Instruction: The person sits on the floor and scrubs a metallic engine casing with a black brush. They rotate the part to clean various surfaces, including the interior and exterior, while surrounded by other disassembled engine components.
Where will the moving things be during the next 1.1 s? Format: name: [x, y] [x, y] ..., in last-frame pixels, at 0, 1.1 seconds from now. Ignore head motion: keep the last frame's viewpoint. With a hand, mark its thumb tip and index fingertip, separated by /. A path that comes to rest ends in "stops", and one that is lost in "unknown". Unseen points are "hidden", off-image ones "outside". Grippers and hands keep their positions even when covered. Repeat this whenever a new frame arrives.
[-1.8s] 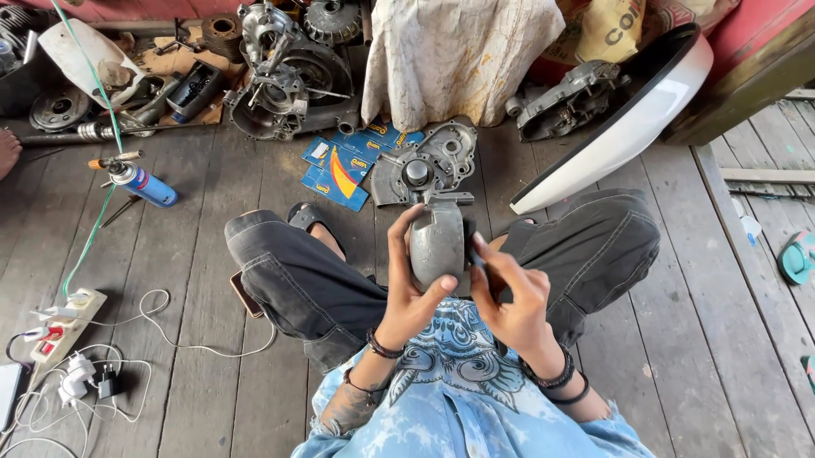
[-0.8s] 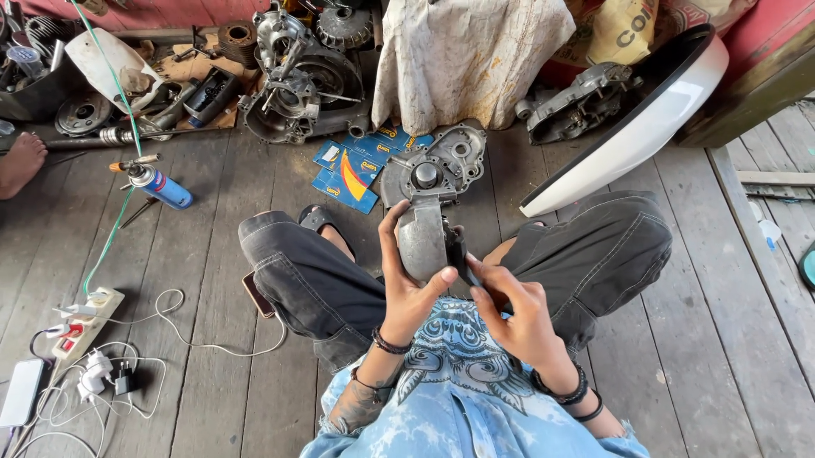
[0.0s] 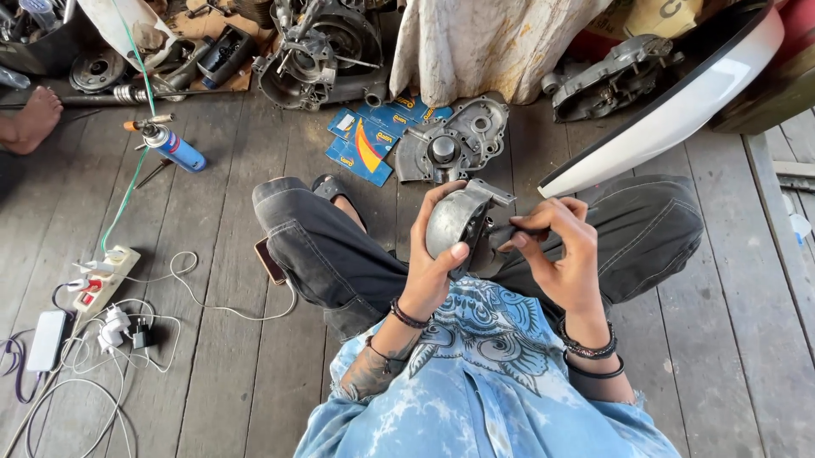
rounded silver engine casing: [458, 224] [439, 217]
black brush: [512, 235] [504, 251]
left hand: [464, 242]/[458, 179] [447, 239]/[439, 173]
right hand: [512, 228]/[515, 225] [495, 247]/[501, 246]

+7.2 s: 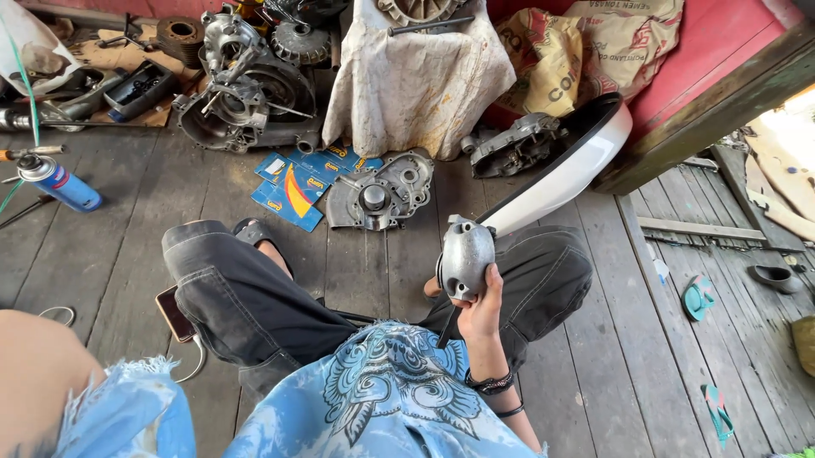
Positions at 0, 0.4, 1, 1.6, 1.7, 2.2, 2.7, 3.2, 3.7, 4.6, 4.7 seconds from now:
rounded silver engine casing: [466, 258] [462, 252] [428, 264] [421, 265] [424, 271] [421, 267] [413, 267] stops
black brush: [450, 324] [448, 320] [473, 254] [468, 303] [475, 279] [477, 295] [458, 307] [451, 314] [459, 305] [449, 312] [465, 300]
right hand: [500, 258]/[471, 271] [492, 255]/[470, 266] [451, 286]/[462, 231] [446, 292]/[451, 291] [459, 281]/[462, 281] [450, 297]/[453, 294] [443, 298]/[449, 300] [440, 303]/[448, 304] [436, 296]/[447, 297] [441, 303]/[446, 304] [450, 296]/[454, 296]

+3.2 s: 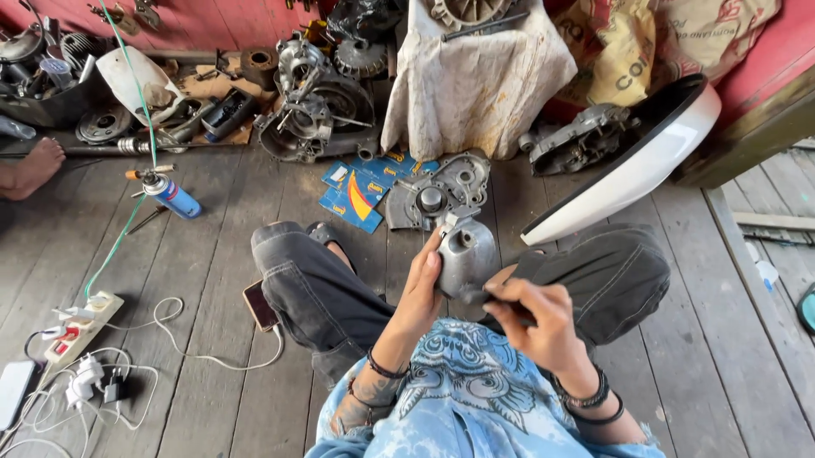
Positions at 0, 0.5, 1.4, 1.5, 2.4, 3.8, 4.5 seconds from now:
rounded silver engine casing: [467, 258] [458, 258] [462, 258] [463, 257] [460, 270] [487, 304] [457, 281]
black brush: [502, 302] [509, 293] [499, 300] [515, 288] [524, 292] [538, 303] [522, 307]
left hand: [432, 254]/[446, 226] [424, 257]/[441, 227] [430, 254]/[449, 227] [431, 253]/[451, 225] [474, 318]/[470, 238] [497, 351]/[501, 267] [450, 328]/[466, 250]
right hand: [490, 291]/[498, 293] [486, 284]/[497, 285] [491, 291]/[497, 292] [500, 284]/[505, 285] [509, 285]/[512, 285] [527, 324]/[540, 313] [509, 312]/[521, 308]

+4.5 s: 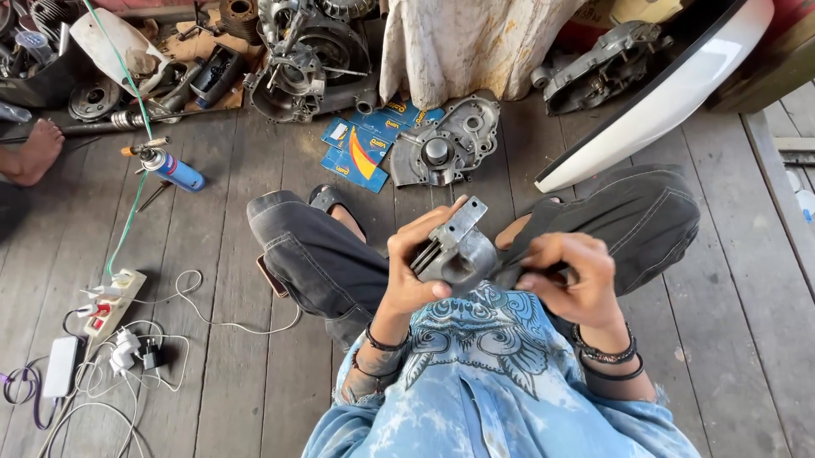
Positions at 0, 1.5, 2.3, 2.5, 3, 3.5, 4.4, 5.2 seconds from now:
rounded silver engine casing: [456, 251] [442, 228] [443, 224] [458, 239] [443, 217] [448, 218] [431, 228] [443, 238]
black brush: [530, 271] [506, 259] [513, 266] [521, 244] [507, 262] [510, 264] [490, 266] [508, 278]
left hand: [449, 302]/[465, 215] [461, 272]/[458, 194] [462, 263]/[452, 195] [465, 266]/[449, 195] [421, 229]/[413, 184] [453, 239]/[415, 175] [396, 223]/[410, 198] [432, 238]/[448, 200]
right hand: [515, 278]/[529, 272] [493, 250]/[505, 260] [495, 252]/[509, 266] [504, 237]/[517, 252] [490, 250]/[505, 263] [497, 253]/[511, 273] [471, 256]/[490, 266] [484, 273]/[505, 277]

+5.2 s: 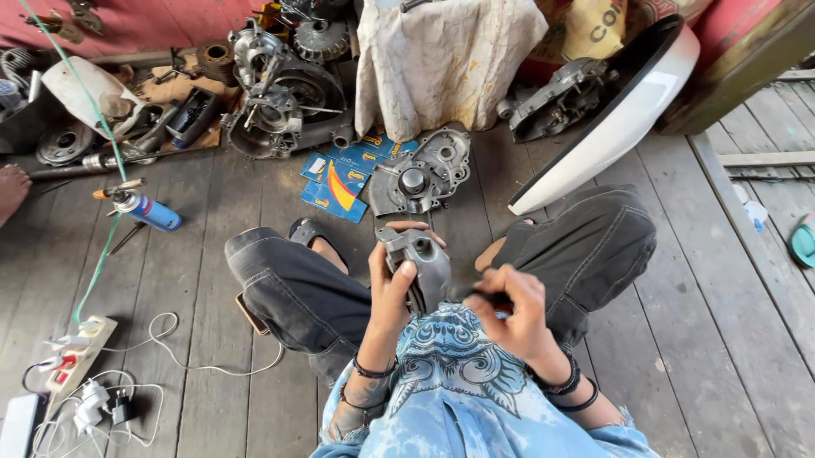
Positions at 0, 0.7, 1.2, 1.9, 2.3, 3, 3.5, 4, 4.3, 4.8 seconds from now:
black brush: [486, 299] [494, 279] [495, 280] [487, 289] [488, 278] [482, 282] [479, 293] [490, 285] [489, 293] [494, 279]
left hand: [411, 265]/[425, 228] [430, 256]/[432, 215] [438, 269]/[430, 212] [430, 275]/[426, 214] [429, 277]/[420, 215] [430, 275]/[416, 212] [428, 272]/[414, 211] [429, 272]/[422, 213] [404, 259]/[424, 211] [431, 254]/[448, 236]
right hand: [463, 295]/[484, 299] [476, 279]/[494, 283] [478, 277]/[497, 283] [473, 281]/[493, 288] [467, 282]/[485, 289] [466, 277]/[483, 285] [463, 285]/[481, 293] [472, 281]/[486, 291] [473, 283]/[488, 295] [477, 272]/[494, 285]

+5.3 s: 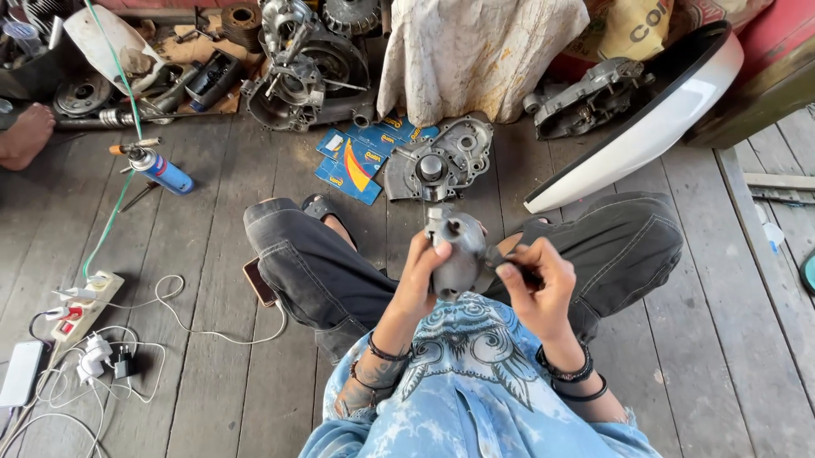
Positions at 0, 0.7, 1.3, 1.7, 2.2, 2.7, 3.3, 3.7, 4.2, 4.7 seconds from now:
rounded silver engine casing: [457, 253] [441, 247] [469, 167] [482, 86] [465, 98] [455, 92] [443, 87] stops
black brush: [514, 270] [495, 289] [528, 174] [533, 81] [518, 110] [506, 107] [498, 100] [487, 105] stops
left hand: [449, 235]/[448, 221] [427, 232]/[431, 226] [483, 157]/[461, 150] [476, 57]/[472, 74] [461, 89]/[461, 84] [450, 76]/[456, 63] [439, 88]/[449, 62] [436, 87]/[448, 63] [436, 91]/[448, 68] [433, 85]/[444, 61]
right hand: [497, 260]/[511, 276] [478, 282]/[494, 291] [513, 176]/[518, 172] [512, 92]/[514, 88] [497, 111]/[503, 109] [490, 120]/[498, 108] [481, 117]/[490, 100] [474, 122]/[484, 102] [471, 123]/[482, 104] [475, 113]/[487, 93]

